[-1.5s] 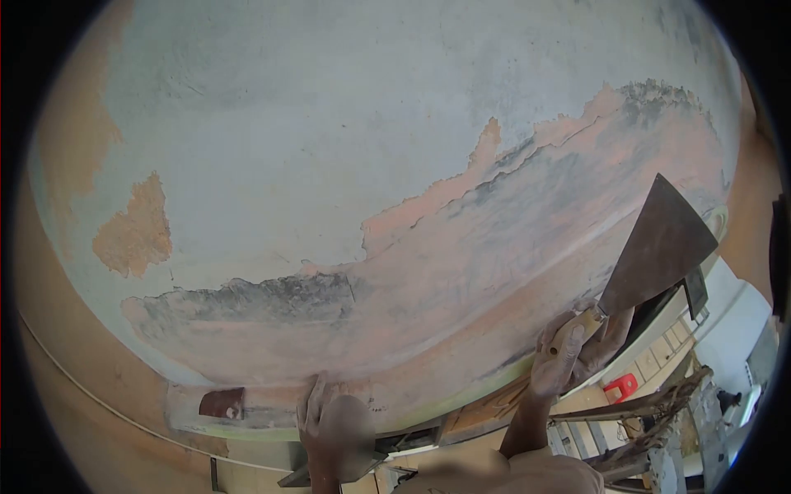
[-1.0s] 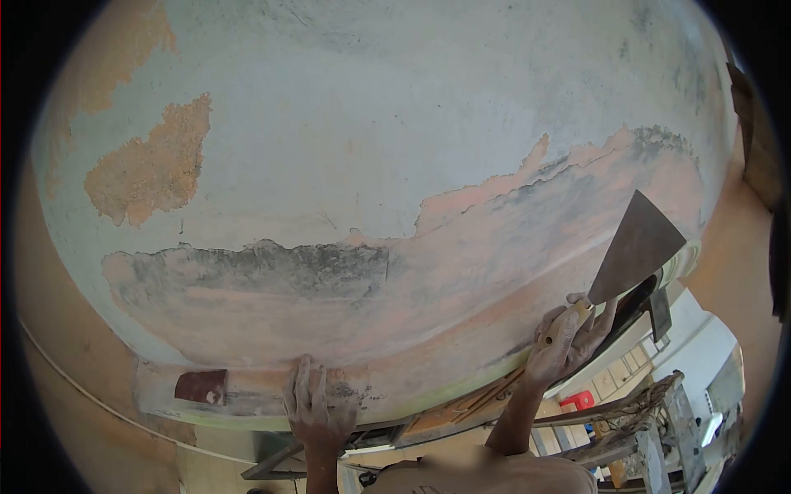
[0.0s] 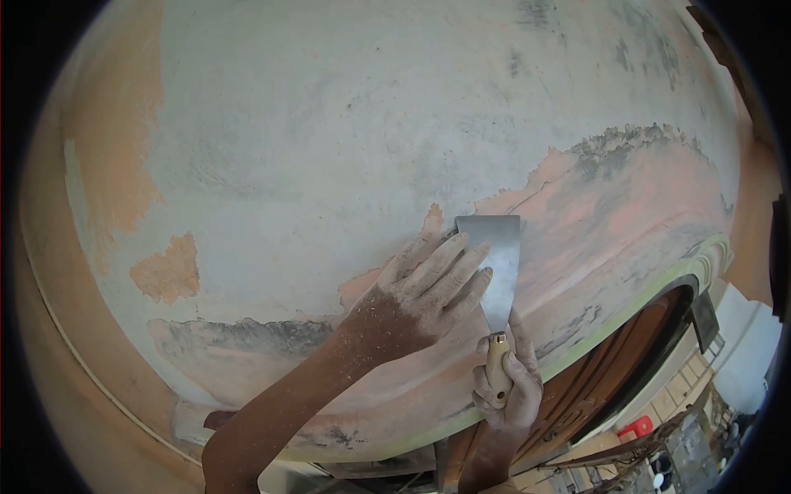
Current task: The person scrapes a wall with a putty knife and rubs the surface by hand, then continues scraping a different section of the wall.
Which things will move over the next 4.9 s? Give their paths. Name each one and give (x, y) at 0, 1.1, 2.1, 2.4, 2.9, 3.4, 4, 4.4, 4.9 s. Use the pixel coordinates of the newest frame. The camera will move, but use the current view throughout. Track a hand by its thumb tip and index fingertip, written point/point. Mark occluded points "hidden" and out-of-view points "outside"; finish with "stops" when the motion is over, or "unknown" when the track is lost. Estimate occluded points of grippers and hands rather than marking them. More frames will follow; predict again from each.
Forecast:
putty knife with beige handle: (496, 294) (509, 285) (510, 285) (513, 280) (516, 276) (518, 277) stops
left hand: (458, 299)/(478, 275) (477, 270)/(494, 241) (485, 269)/(495, 243) (488, 265)/(498, 240) (491, 264)/(502, 239) stops
right hand: (511, 354)/(509, 308) (524, 342)/(518, 301) (525, 345)/(519, 306) (530, 340)/(527, 298) (530, 338)/(527, 300) (532, 335)/(529, 298) (537, 340)/(535, 299) stops

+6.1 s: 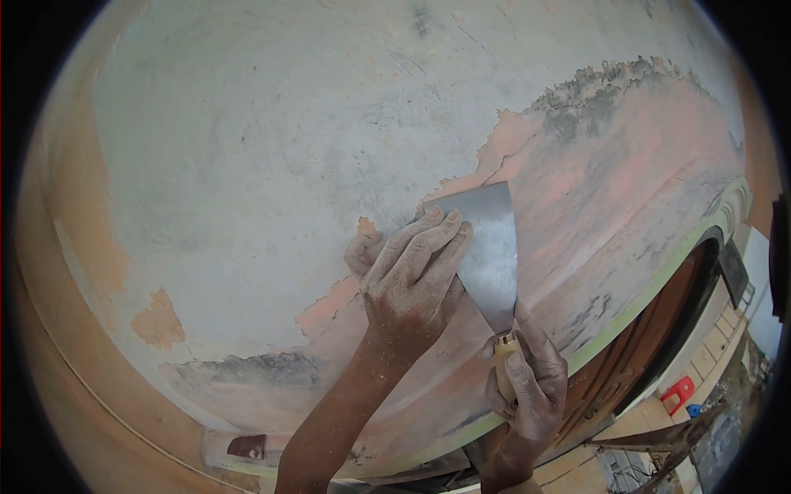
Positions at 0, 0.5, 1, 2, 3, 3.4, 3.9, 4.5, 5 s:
putty knife with beige handle: (494, 284) (485, 285) (484, 289) (505, 324) (293, 471) outside (311, 484) (332, 270) (440, 98)
left hand: (454, 262)/(463, 232) (452, 263)/(456, 234) (450, 283)/(453, 241) (344, 478)/(337, 459) outside/(245, 475) outside/(255, 493) outside/(293, 490) (319, 330)/(320, 313) (311, 192)/(303, 143)
right hand: (517, 355)/(515, 306) (508, 358)/(511, 308) (511, 354)/(516, 304) (484, 387)/(524, 346) (321, 488)/(308, 473) outside/(308, 485) (317, 491)/(265, 417) (337, 353)/(298, 278) (419, 163)/(417, 89)

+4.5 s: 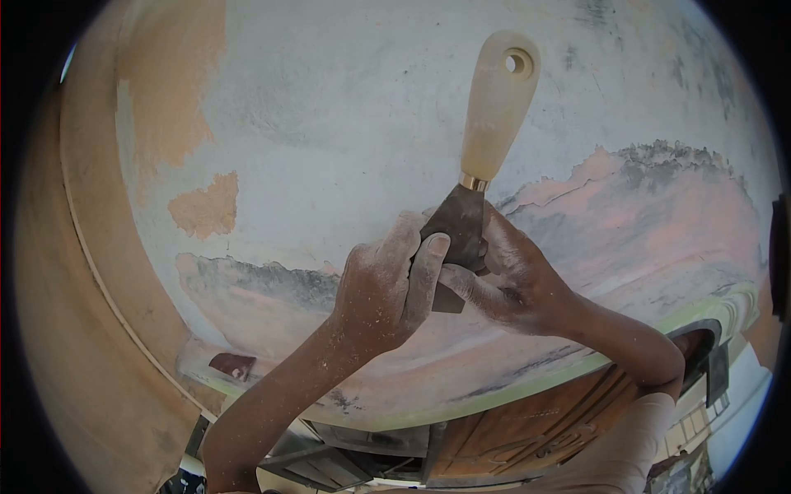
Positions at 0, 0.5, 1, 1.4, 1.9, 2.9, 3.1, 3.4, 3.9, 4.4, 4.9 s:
putty knife with beige handle: (467, 204) (577, 122) (581, 133) (576, 134) (573, 137) (558, 153) (573, 144) (573, 147) (569, 148) (556, 158) (568, 144)
left hand: (438, 247)/(436, 236) (450, 141)/(465, 102) (431, 158)/(456, 119) (433, 159)/(456, 126) (426, 159)/(448, 126) (424, 163)/(446, 129) (423, 164)/(444, 131) (434, 187)/(450, 140) (445, 238)/(452, 161) (444, 231)/(452, 162) (445, 230)/(447, 162)
right hand: (440, 274)/(433, 200) (546, 157)/(562, 107) (534, 171)/(562, 116) (533, 178)/(547, 133) (535, 174)/(556, 126) (525, 187)/(544, 143) (529, 177)/(547, 133) (530, 177)/(550, 135) (527, 185)/(549, 134) (521, 188)/(538, 144) (521, 186)/(537, 141)

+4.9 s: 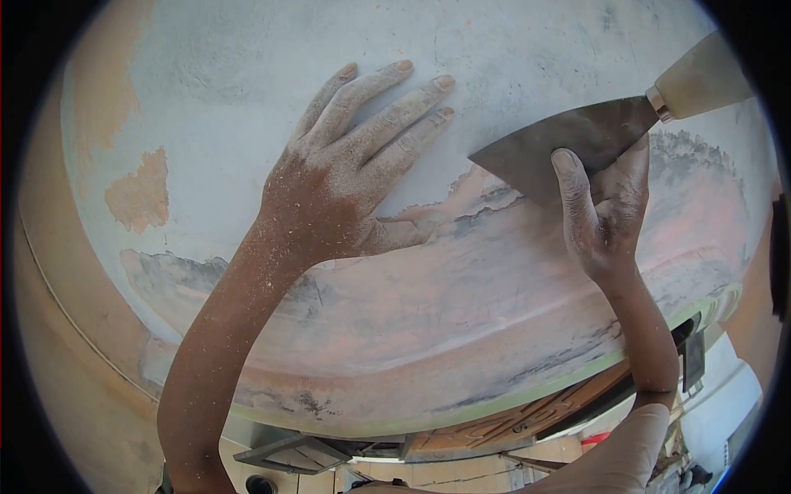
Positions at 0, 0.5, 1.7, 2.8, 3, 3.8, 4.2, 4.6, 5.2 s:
putty knife with beige handle: (622, 119) (680, 106) (339, 357) (333, 100) (410, 8) (353, 9) (371, 21) (354, 24) (357, 41)
left hand: (435, 216)/(447, 122) (481, 358)/(501, 308) (354, 411)/(327, 367) (384, 197)/(356, 147) (462, 123)/(422, 61) (416, 143)/(392, 94) (441, 130)/(386, 78) (422, 147)/(392, 96) (426, 155)/(392, 116)
right hand: (551, 165)/(577, 108) (645, 116)/(657, 86) (352, 394)/(330, 365) (589, 96)/(586, 57) (570, 117)/(559, 85) (565, 127)/(550, 115) (566, 130)/(550, 121) (561, 134)/(548, 120) (555, 147)/(536, 122)

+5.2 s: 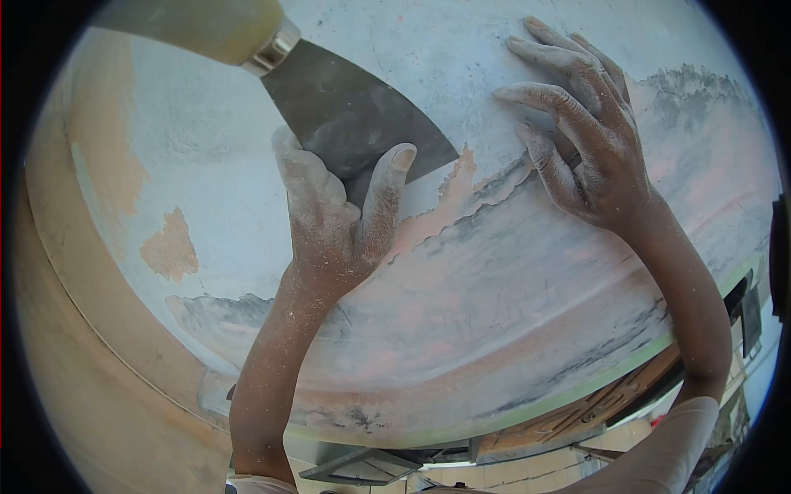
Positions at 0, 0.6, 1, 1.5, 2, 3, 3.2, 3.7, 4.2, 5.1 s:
putty knife with beige handle: (300, 77) (307, 83) (304, 84) (311, 96) (267, 97) (319, 126) (319, 136) (263, 114) (335, 132) (283, 138)
left hand: (405, 165)/(357, 136) (403, 173)/(355, 140) (405, 171)/(356, 136) (410, 167)/(356, 127) (411, 169)/(355, 123) (395, 174)/(343, 130) (386, 158)/(295, 124) (384, 155)/(347, 104) (400, 187)/(386, 147) (376, 172)/(345, 135)
right hand: (541, 119)/(508, 97) (538, 124)/(509, 102) (538, 124)/(508, 103) (536, 125)/(509, 103) (534, 127)/(511, 105) (531, 132)/(515, 106) (531, 133)/(515, 107) (532, 132)/(516, 106) (535, 129)/(517, 110) (537, 127)/(515, 110)

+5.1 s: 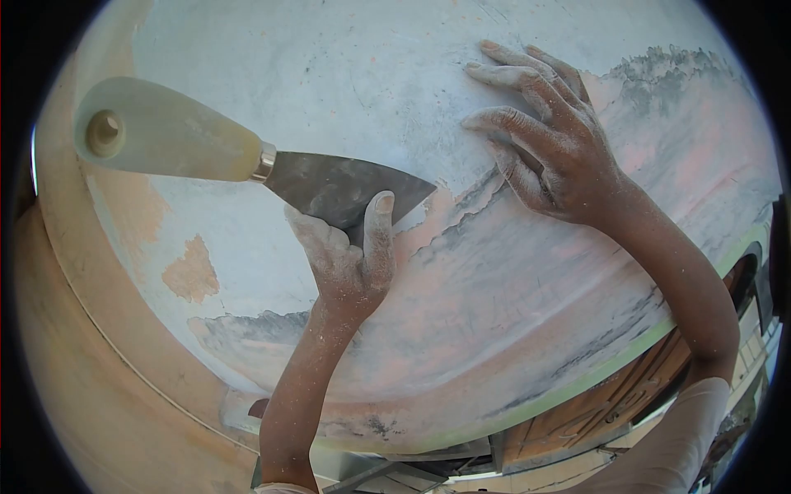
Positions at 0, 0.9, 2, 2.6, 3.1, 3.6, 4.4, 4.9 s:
putty knife with beige handle: (287, 173) (271, 196) (250, 208) (249, 202) (278, 220) (282, 221) (287, 212) (278, 222)
left hand: (366, 195)/(337, 167) (355, 199)/(323, 175) (357, 219)/(334, 195) (372, 219)/(304, 195) (374, 228)/(301, 207) (361, 236)/(351, 213) (371, 227)/(312, 199) (362, 231)/(341, 207)

